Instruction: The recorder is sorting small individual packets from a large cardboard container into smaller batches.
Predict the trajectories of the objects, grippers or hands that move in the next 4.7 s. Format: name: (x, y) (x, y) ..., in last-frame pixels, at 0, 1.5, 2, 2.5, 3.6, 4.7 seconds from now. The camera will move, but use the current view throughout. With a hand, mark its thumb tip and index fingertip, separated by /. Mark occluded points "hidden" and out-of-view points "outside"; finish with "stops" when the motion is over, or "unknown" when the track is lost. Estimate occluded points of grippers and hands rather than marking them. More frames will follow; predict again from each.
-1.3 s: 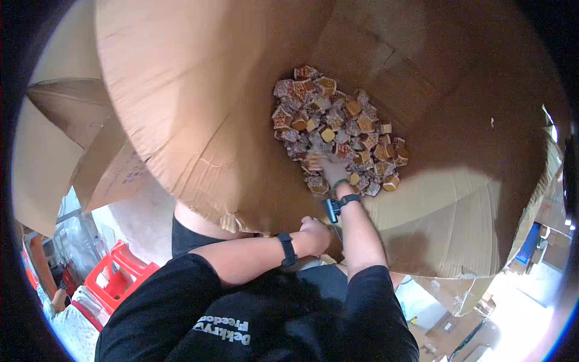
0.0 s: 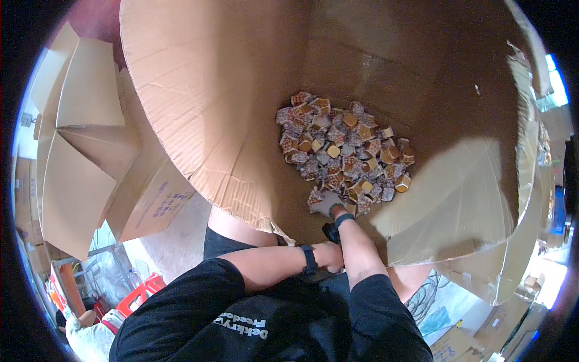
bunch of small gingerbread house ornaments: (316, 197) (411, 199) (396, 198) (360, 186) (344, 190) (334, 203)
left hand: (332, 267)/(339, 265) outside (358, 211)/(356, 221) (341, 188)/(348, 183) (327, 187)/(344, 187) (324, 176)/(333, 190)
right hand: (310, 209)/(322, 193) (402, 203)/(409, 189) (406, 204)/(402, 187) (370, 200)/(362, 188) (353, 200)/(359, 180) (358, 194)/(359, 192)

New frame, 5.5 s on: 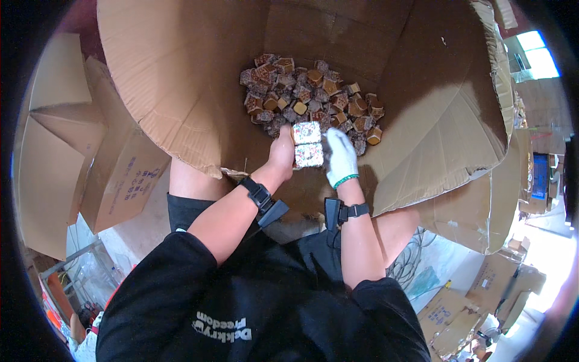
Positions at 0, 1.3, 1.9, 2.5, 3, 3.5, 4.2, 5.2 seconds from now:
bunch of small gingerbread house ornaments: hidden hidden hidden (321, 133) (313, 139) (304, 131) (294, 128) (305, 161)
left hand: (289, 127)/(309, 131) (319, 192)/(312, 188) (321, 211)/(319, 204) (320, 164)/(305, 127) (289, 119)/(298, 122) (281, 112)/(307, 118) (272, 118)/(290, 121) (296, 138)/(299, 149)
right hand: (340, 132)/(331, 134) (334, 104)/(342, 101) (319, 165)/(320, 149) (316, 135)/(323, 127) (336, 145)/(345, 131) (299, 156)/(317, 132) (302, 152)/(307, 143) (327, 138)/(324, 153)

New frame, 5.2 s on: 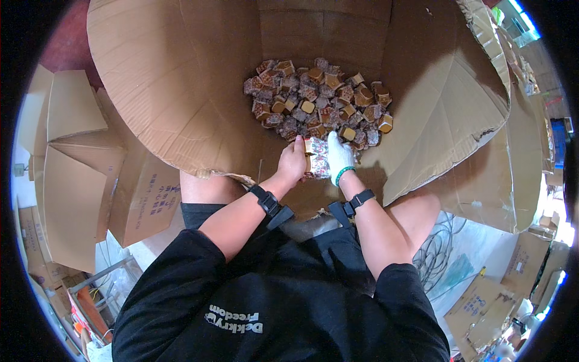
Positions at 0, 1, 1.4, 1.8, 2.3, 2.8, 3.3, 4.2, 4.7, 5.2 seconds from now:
bunch of small gingerbread house ornaments: (317, 157) (318, 144) hidden hidden hidden hidden hidden hidden hidden hidden
bunch of small gingerbread house ornaments: hidden hidden hidden hidden (322, 85) (332, 105) (318, 147) (313, 129) (319, 145) (315, 154)
left hand: (303, 136)/(309, 146) (312, 125)/(337, 130) (334, 174)/(324, 170) (339, 201)/(329, 202) (343, 209)/(332, 213) (309, 131)/(332, 139) (311, 131)/(310, 131) (291, 118)/(315, 122) (305, 127)/(311, 130) (297, 134)/(317, 149)
right hand: (334, 132)/(336, 148) (312, 164)/(341, 114) unknown

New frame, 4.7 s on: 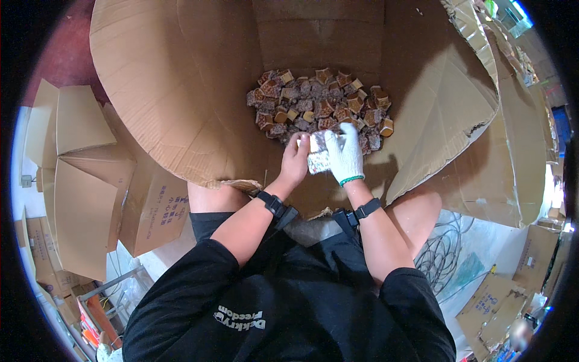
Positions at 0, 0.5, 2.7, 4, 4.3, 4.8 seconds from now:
bunch of small gingerbread house ornaments: (318, 152) (315, 161) (545, 142) hidden hidden hidden
bunch of small gingerbread house ornaments: hidden hidden hidden hidden (340, 124) (327, 125)
left hand: (304, 136)/(310, 139) (297, 143)/(317, 156) (332, 182)/(319, 175) (333, 214)/(330, 215) (337, 206)/(330, 205) (340, 210)/(336, 210)
right hand: (330, 132)/(341, 127) (323, 144)/(329, 148) (538, 143)/(550, 142) (329, 136)/(342, 119) (333, 134)/(349, 125) (324, 133)/(337, 112)

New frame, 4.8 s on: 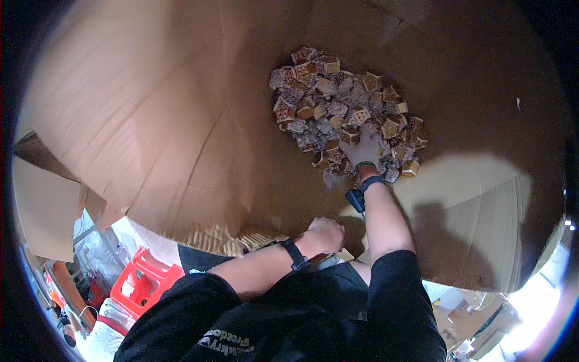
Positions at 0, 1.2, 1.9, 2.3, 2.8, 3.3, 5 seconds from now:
bunch of small gingerbread house ornaments: (351, 137) (352, 198) (354, 203) (354, 202) (355, 221) (343, 203) (525, 296)
left hand: (337, 243)/(331, 237) (345, 204)/(339, 171) (359, 223)/(359, 179) (359, 217)/(357, 181) (357, 238)/(365, 200) (337, 188)/(337, 183) (339, 230)/(328, 214)
right hand: (344, 144)/(366, 127) (364, 206)/(395, 187) (376, 198)/(364, 194) (377, 196)/(364, 202) (369, 194)/(368, 198) (371, 191)/(359, 189) (520, 298)/(525, 311)

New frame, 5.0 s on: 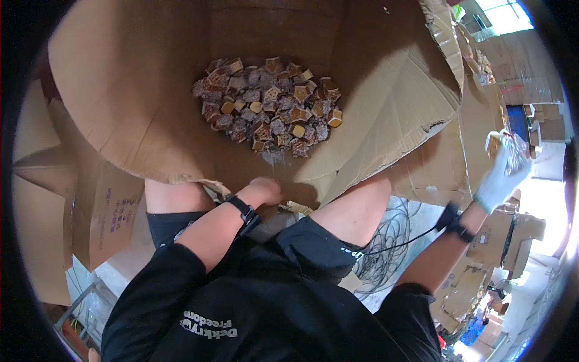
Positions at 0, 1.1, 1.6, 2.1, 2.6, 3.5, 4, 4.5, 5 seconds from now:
bunch of small gingerbread house ornaments: hidden hidden hidden hidden hidden (290, 127) (272, 118) (269, 132) (260, 133)
left hand: (288, 190)/(276, 182) (276, 215)/(273, 218) (280, 217)/(274, 221) (276, 212)/(275, 215) (278, 200)/(270, 198) (277, 206)/(274, 205) (249, 122)/(276, 129) (252, 127)/(270, 122) (243, 126)/(265, 125)
right hand: (502, 153)/(523, 166) (295, 120)/(314, 114) (294, 98)/(307, 83) (283, 113)/(299, 106) (291, 126)/(301, 126) (283, 122)/(292, 128) (273, 125)/(271, 118) (267, 149)/(273, 132) (254, 158)/(254, 146)

